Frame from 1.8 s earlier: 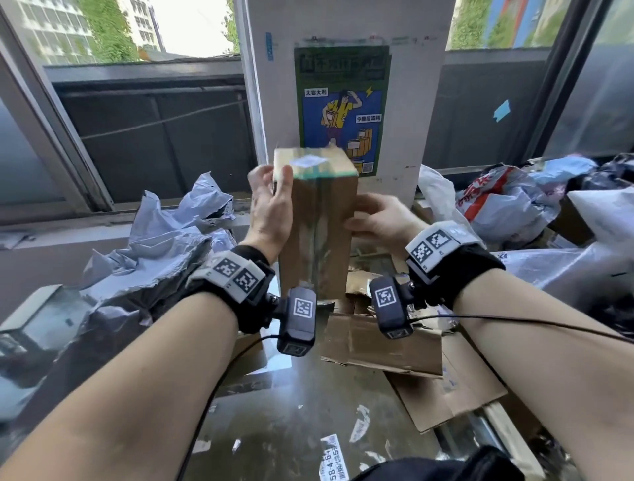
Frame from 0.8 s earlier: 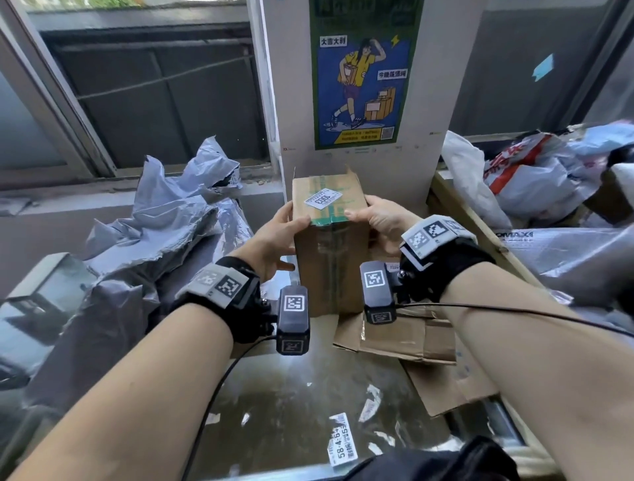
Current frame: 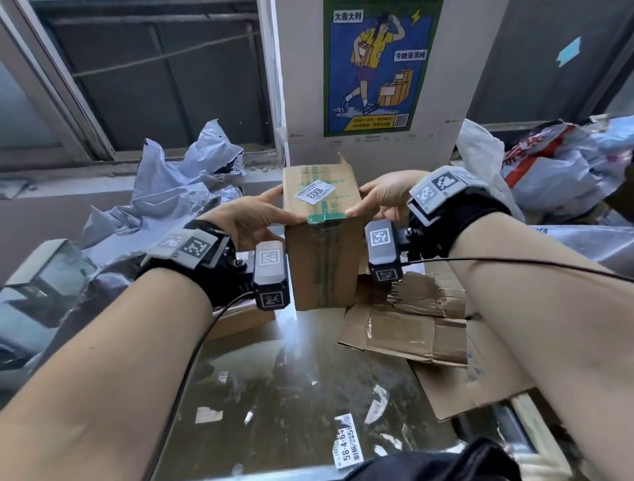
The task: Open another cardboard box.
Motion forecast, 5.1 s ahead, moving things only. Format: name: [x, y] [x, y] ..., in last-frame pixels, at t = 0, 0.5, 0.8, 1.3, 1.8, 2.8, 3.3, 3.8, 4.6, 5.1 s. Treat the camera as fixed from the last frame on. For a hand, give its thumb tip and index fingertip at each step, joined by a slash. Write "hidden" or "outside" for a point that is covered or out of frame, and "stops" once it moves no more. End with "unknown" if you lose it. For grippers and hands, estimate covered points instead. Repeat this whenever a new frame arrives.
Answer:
brown cardboard box with green tape: [324, 236] [325, 235] [328, 235] [336, 238] [338, 237] [310, 242] [331, 241] [337, 235] [335, 227] [326, 224]
left hand: [303, 224]/[307, 190] [307, 222]/[308, 192] [309, 210]/[282, 187] [343, 206]/[324, 193] [328, 198]/[311, 175] [290, 201]/[248, 209] [317, 207]/[308, 228] [336, 187]/[313, 210] [323, 174]/[303, 202] [311, 177]/[291, 202]
right hand: [349, 218]/[343, 209] [350, 215]/[345, 206] [373, 211]/[362, 225] [420, 330]/[420, 318] [351, 211]/[381, 191] [359, 221]/[337, 205] [386, 205]/[361, 200] [356, 214]/[352, 207] [350, 231]/[350, 216] [341, 224]/[347, 218]

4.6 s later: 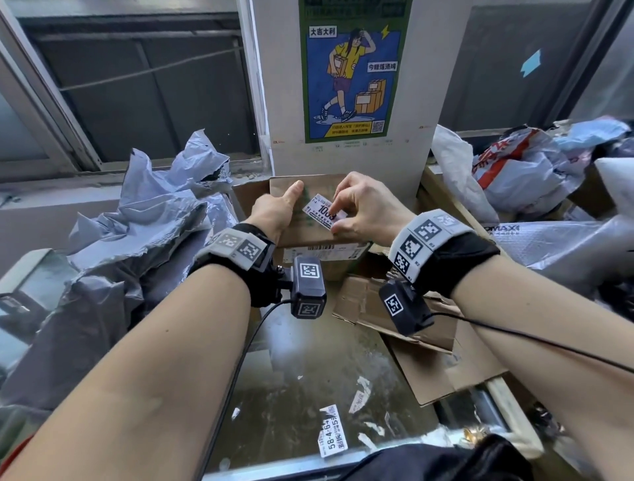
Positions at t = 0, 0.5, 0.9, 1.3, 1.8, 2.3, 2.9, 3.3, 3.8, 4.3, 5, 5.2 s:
left hand: [302, 175]/[286, 203] [291, 178]/[275, 204] stops
right hand: [328, 227]/[328, 213] [320, 221]/[326, 215] [322, 218]/[329, 218] [319, 219]/[328, 218] [321, 224]/[322, 219] [317, 220]/[323, 213] [320, 225]/[320, 220] [322, 218]/[326, 216] [313, 215]/[321, 214] [331, 181]/[336, 183] [317, 214]/[324, 200] [309, 212]/[312, 209]

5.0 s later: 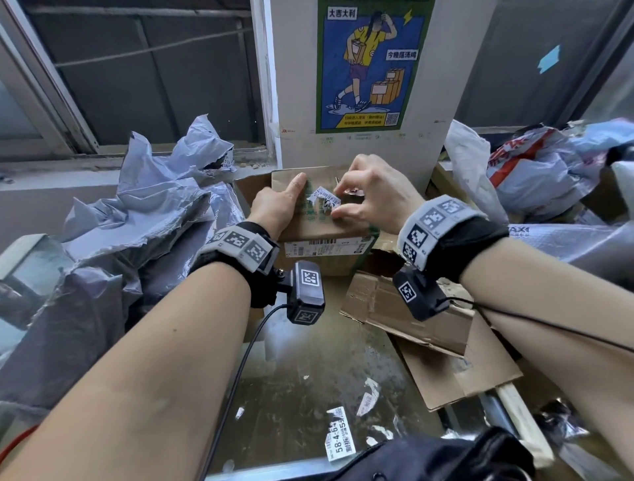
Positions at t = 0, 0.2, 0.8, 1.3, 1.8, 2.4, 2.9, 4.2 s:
right hand: [332, 210]/[339, 195] [324, 207]/[326, 204] [327, 200]/[333, 203] [324, 204]/[329, 205] [327, 198]/[328, 197] [319, 198]/[325, 191] [324, 200]/[329, 199] [318, 201]/[329, 195]

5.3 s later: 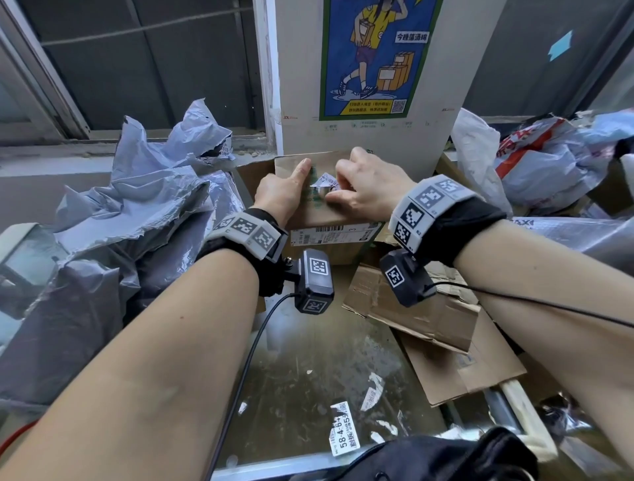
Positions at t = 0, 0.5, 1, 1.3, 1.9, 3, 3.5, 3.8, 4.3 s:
strip of clear packing tape: hidden hidden hidden hidden [357, 178] [373, 182] [382, 183] [386, 186] [386, 191]
left hand: [307, 156]/[287, 180] [309, 155]/[292, 178] [308, 157]/[288, 179] [307, 156]/[290, 178] [307, 155]/[289, 176] [352, 178]/[325, 155] [345, 184]/[320, 156] [338, 187]/[315, 158] [339, 192]/[315, 163]
right hand: [323, 192]/[342, 185] [340, 177]/[355, 187] [324, 195]/[351, 191] [337, 181]/[350, 196] [347, 168]/[356, 178] [367, 156]/[372, 169] [378, 155]/[391, 173] [395, 153]/[402, 163] [400, 165]/[401, 184]

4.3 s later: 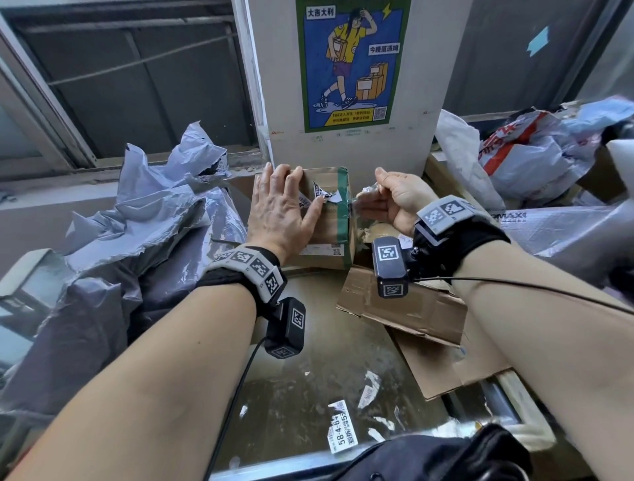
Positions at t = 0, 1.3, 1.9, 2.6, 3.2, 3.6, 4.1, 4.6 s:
strip of clear packing tape: [365, 194] [344, 208] [343, 232] hidden hidden hidden hidden hidden
left hand: [319, 198]/[297, 173] [333, 219]/[288, 163] [309, 214]/[294, 167] [339, 237]/[315, 160] [339, 223]/[307, 159] [344, 220]/[302, 156] [352, 218]/[303, 156] [348, 207]/[304, 157]
right hand: [376, 169]/[377, 187] [338, 180]/[349, 200] [343, 188]/[364, 208] [380, 202]/[367, 193] [349, 176]/[350, 168] [321, 206]/[336, 197] [326, 207]/[334, 202] [332, 191]/[340, 183]

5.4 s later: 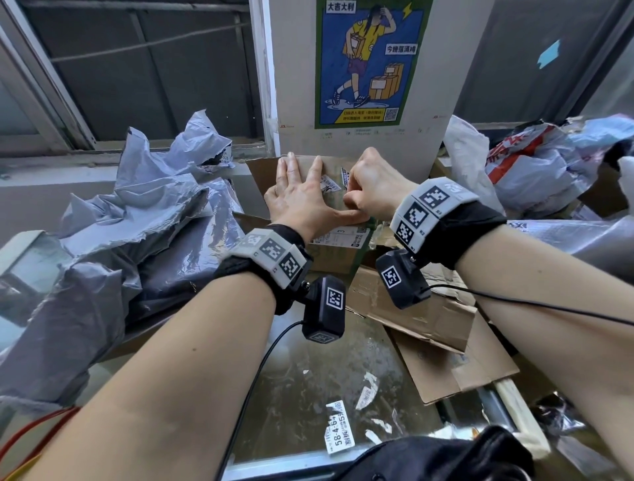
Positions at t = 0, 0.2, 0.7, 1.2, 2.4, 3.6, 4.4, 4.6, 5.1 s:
left hand: [364, 212]/[316, 154] [367, 212]/[319, 154] [365, 215]/[316, 154] [365, 214]/[317, 155] [363, 219]/[316, 157] [361, 213]/[318, 155] [363, 217]/[317, 155] [362, 218]/[315, 156] [360, 195]/[315, 158]
right hand: [342, 189]/[351, 186] [347, 186]/[355, 182] [341, 196]/[352, 196] [342, 188]/[355, 176] [339, 201]/[349, 196] [332, 200]/[363, 194] [348, 185]/[355, 189] [353, 179]/[363, 184] [353, 184]/[361, 190]

